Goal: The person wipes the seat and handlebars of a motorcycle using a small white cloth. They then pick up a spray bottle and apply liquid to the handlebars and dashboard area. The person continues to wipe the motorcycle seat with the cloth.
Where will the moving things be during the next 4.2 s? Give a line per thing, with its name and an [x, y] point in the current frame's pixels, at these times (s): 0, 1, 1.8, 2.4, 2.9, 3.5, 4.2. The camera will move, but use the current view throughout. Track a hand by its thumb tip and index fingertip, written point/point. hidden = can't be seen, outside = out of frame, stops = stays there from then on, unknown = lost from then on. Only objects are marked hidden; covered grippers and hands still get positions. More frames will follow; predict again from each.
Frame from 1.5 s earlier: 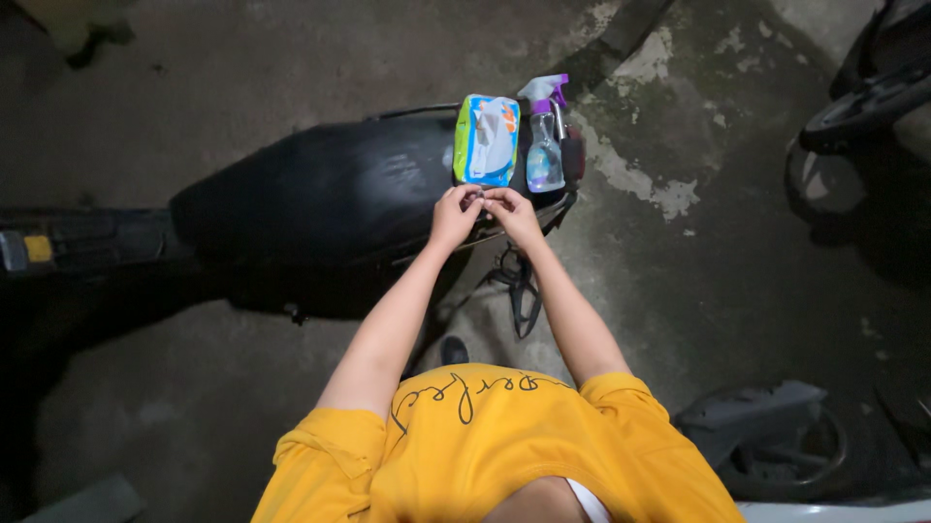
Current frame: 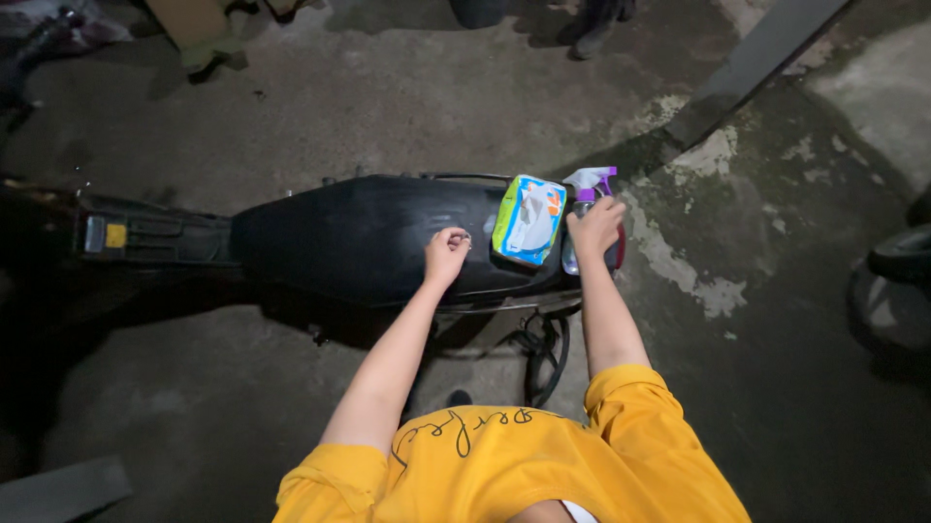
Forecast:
clear spray bottle with purple nozzle: [583, 218] [586, 216] [494, 230] [306, 261] [212, 276] [176, 265] [166, 208]
small crumpled dirty cloth: [460, 238] [474, 250] [394, 232] [245, 256] [193, 297] [167, 309] [182, 288]
left hand: [467, 239]/[462, 232] [482, 251]/[480, 244] [402, 233]/[399, 228] [252, 250]/[248, 248] [200, 293]/[191, 290] [170, 304]/[161, 302] [183, 281]/[170, 281]
right hand: [571, 215]/[602, 205] [572, 228]/[602, 203] [489, 222]/[519, 205] [289, 246]/[305, 227] [210, 259]/[215, 231] [185, 258]/[175, 234] [178, 221]/[179, 208]

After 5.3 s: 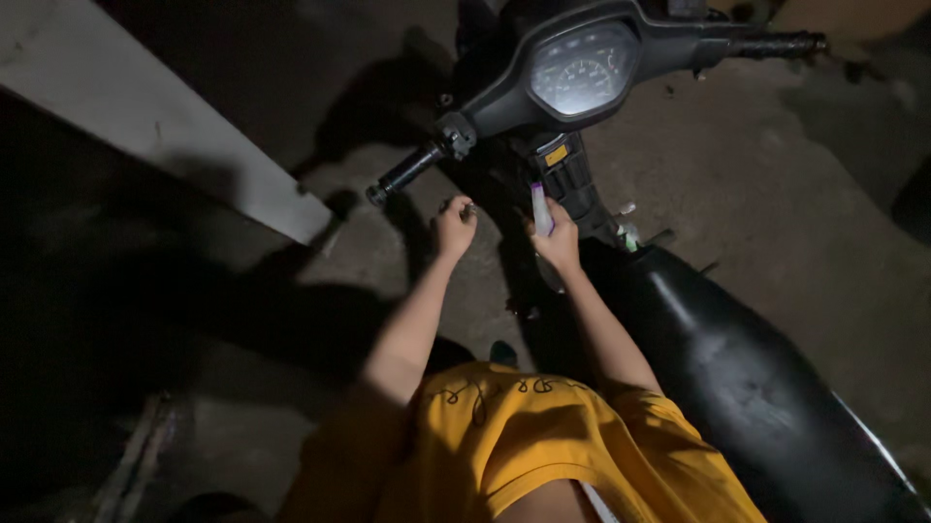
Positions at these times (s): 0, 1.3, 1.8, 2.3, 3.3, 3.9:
clear spray bottle with purple nozzle: [545, 230] [525, 226] [526, 226] [522, 226] [546, 262] [551, 267]
small crumpled dirty cloth: [467, 212] [458, 195] [459, 197] [453, 196] [477, 200] [479, 202]
right hand: [530, 221]/[547, 197] [510, 217]/[529, 195] [513, 216]/[531, 194] [507, 216]/[526, 200] [536, 242]/[551, 238] [546, 243]/[565, 230]

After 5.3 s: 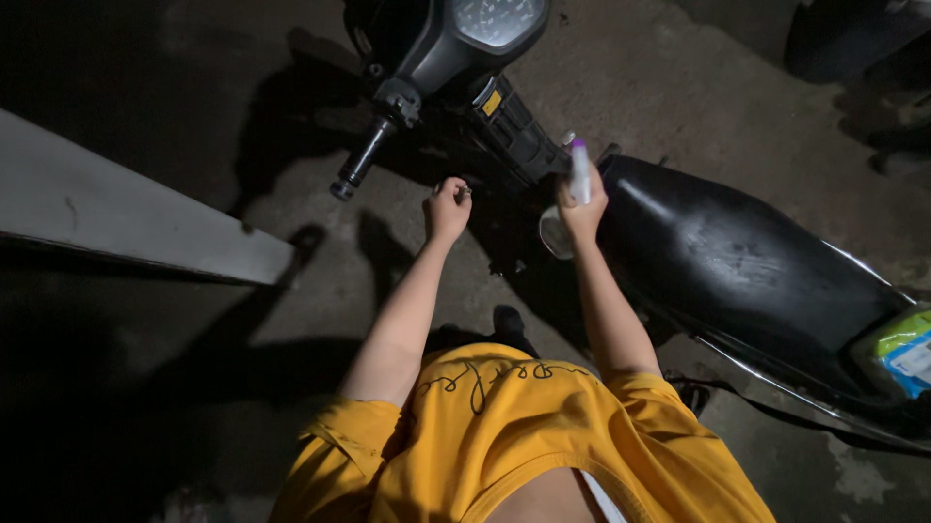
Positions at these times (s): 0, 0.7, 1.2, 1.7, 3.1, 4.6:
clear spray bottle with purple nozzle: [570, 200] [559, 196] [568, 205] [573, 195] [591, 233] [565, 212]
small crumpled dirty cloth: [461, 193] [480, 198] [483, 201] [489, 195] [496, 196] [476, 205]
left hand: [466, 190]/[462, 184] [482, 197]/[478, 190] [489, 198]/[483, 192] [493, 192]/[487, 188] [500, 194]/[496, 188] [480, 201]/[475, 196]
right hand: [565, 179]/[581, 158] [560, 174]/[571, 161] [554, 184]/[567, 171] [558, 178]/[570, 165] [580, 217]/[585, 211] [552, 200]/[555, 185]

